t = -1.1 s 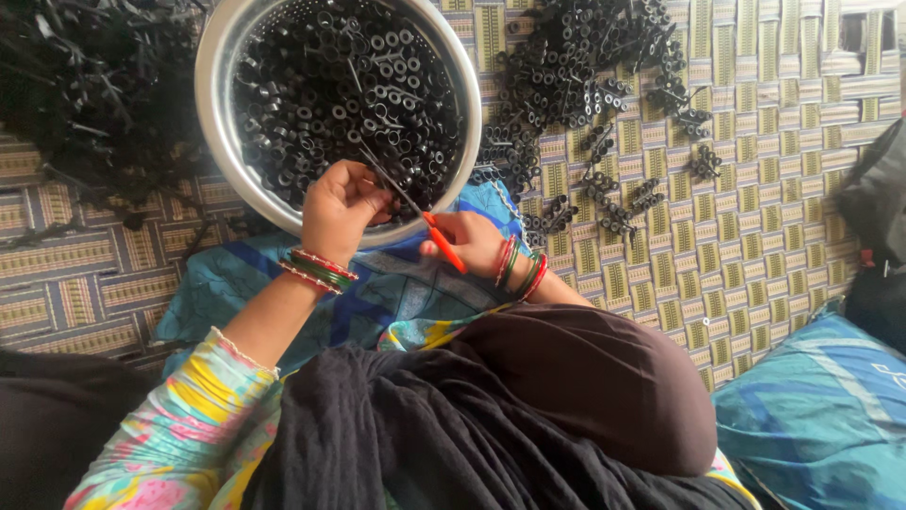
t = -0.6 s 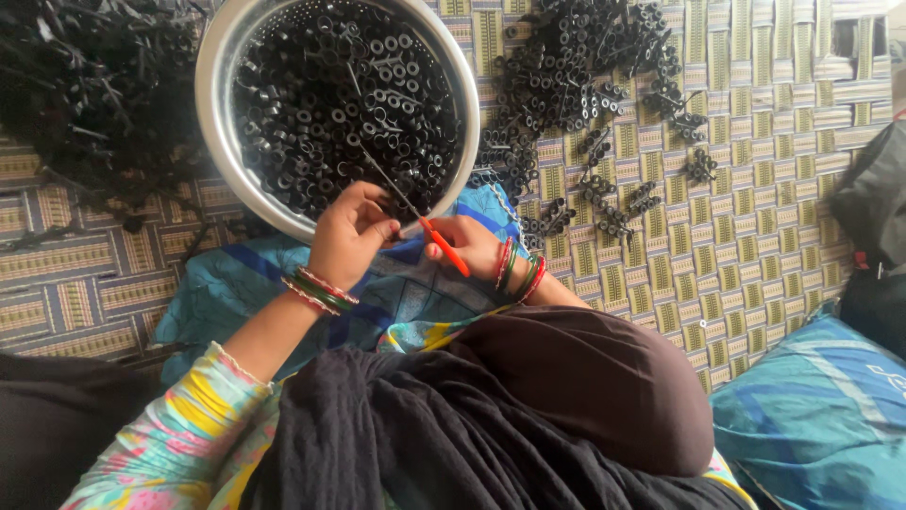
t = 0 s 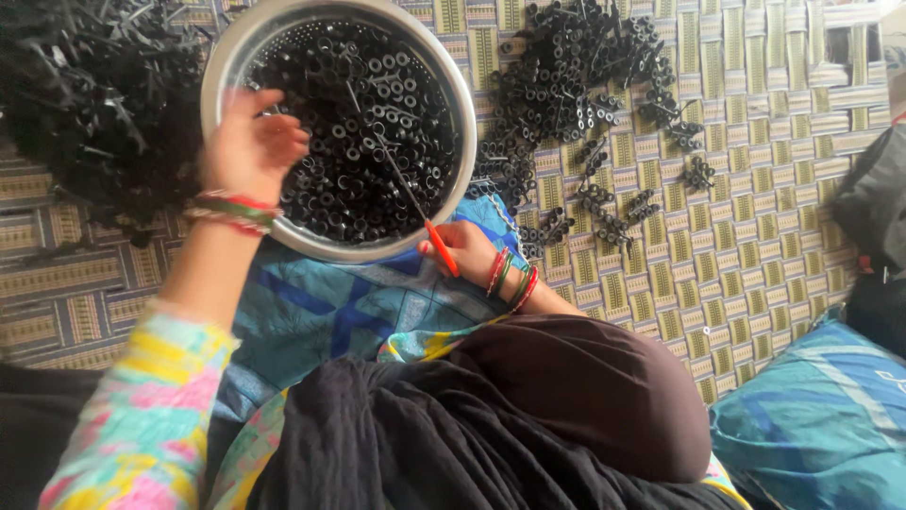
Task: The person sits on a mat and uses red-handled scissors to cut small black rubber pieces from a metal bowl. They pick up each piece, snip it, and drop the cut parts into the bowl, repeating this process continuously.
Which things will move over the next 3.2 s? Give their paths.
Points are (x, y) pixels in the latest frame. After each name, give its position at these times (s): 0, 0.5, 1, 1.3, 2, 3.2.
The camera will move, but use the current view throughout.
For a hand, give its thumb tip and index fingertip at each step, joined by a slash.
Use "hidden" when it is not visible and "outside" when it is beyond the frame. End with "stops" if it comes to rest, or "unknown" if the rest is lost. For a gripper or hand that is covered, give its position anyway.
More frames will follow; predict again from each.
small black rubber ring strip: hidden hidden (346, 174) (360, 197) (373, 215) (375, 205)
left hand: (235, 74)/(273, 76) (367, 106)/(329, 86) (377, 173)/(371, 161) (393, 198)/(372, 179) (397, 228)/(387, 212) (386, 200)/(375, 195)
right hand: (408, 241)/(426, 260) (415, 234)/(430, 256) (411, 254)/(429, 226) (410, 255)/(432, 240) (410, 259)/(434, 246) (411, 267)/(430, 257)

